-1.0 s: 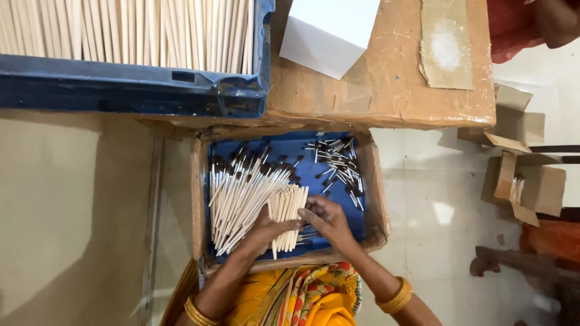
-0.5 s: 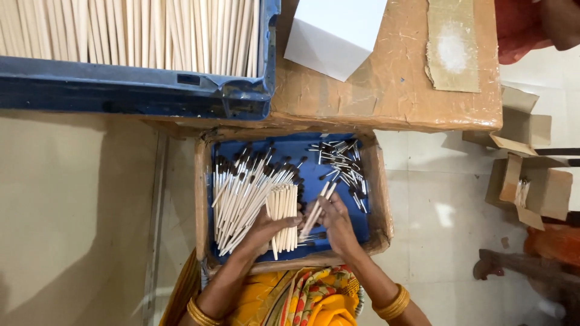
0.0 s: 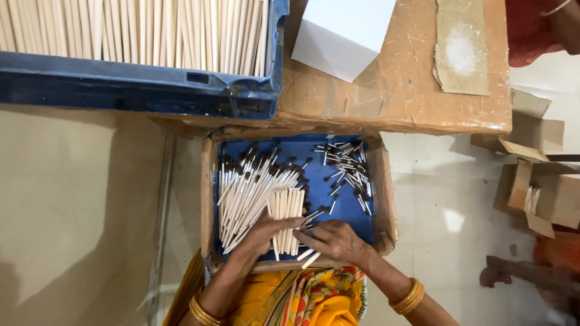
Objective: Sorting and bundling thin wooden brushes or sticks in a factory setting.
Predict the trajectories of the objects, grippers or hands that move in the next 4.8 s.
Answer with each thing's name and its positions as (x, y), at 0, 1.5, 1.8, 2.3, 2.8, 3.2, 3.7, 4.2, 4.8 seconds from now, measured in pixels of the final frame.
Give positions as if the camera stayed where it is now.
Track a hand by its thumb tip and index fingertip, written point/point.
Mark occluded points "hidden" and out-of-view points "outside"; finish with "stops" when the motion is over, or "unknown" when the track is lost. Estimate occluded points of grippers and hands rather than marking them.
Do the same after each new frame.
bundle of wooden sticks: (317, 249) (310, 241) (310, 240) (308, 235) (322, 217) (317, 216) (331, 219) (335, 220) (318, 243)
left hand: (298, 221)/(297, 207) (297, 224)/(290, 206) (295, 223)/(284, 205) (294, 222)/(285, 205) (302, 228)/(295, 209) (298, 233)/(292, 215) (302, 228)/(292, 213) (297, 221)/(276, 210) (298, 221)/(295, 211)
right hand: (310, 241)/(296, 230) (310, 237)/(296, 231) (310, 239)/(296, 231) (310, 236)/(295, 231) (304, 219)/(305, 215) (307, 215)/(303, 218) (320, 209)/(319, 216) (324, 219)/(324, 219) (312, 244)/(298, 235)

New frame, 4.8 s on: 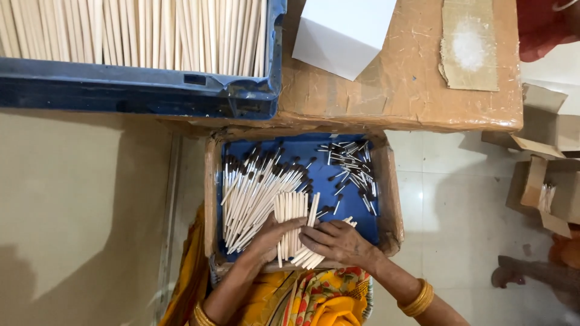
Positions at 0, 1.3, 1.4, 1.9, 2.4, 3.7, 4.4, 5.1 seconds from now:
bundle of wooden sticks: (323, 244) (316, 245) (322, 246) (325, 238) (325, 217) (328, 222) (316, 225) (315, 239)
left hand: (303, 221)/(300, 211) (297, 237)/(302, 214) (295, 238)/(301, 215) (298, 239)/(305, 216) (299, 233)/(300, 210) (300, 238)/(304, 209) (300, 236)/(300, 217) (297, 232)/(307, 210)
right hand: (317, 244)/(302, 235) (308, 247)/(304, 228) (308, 261)/(304, 232) (307, 241)/(312, 230) (314, 218)/(315, 202) (311, 225)/(307, 217) (306, 229)/(304, 217) (303, 247)/(308, 226)

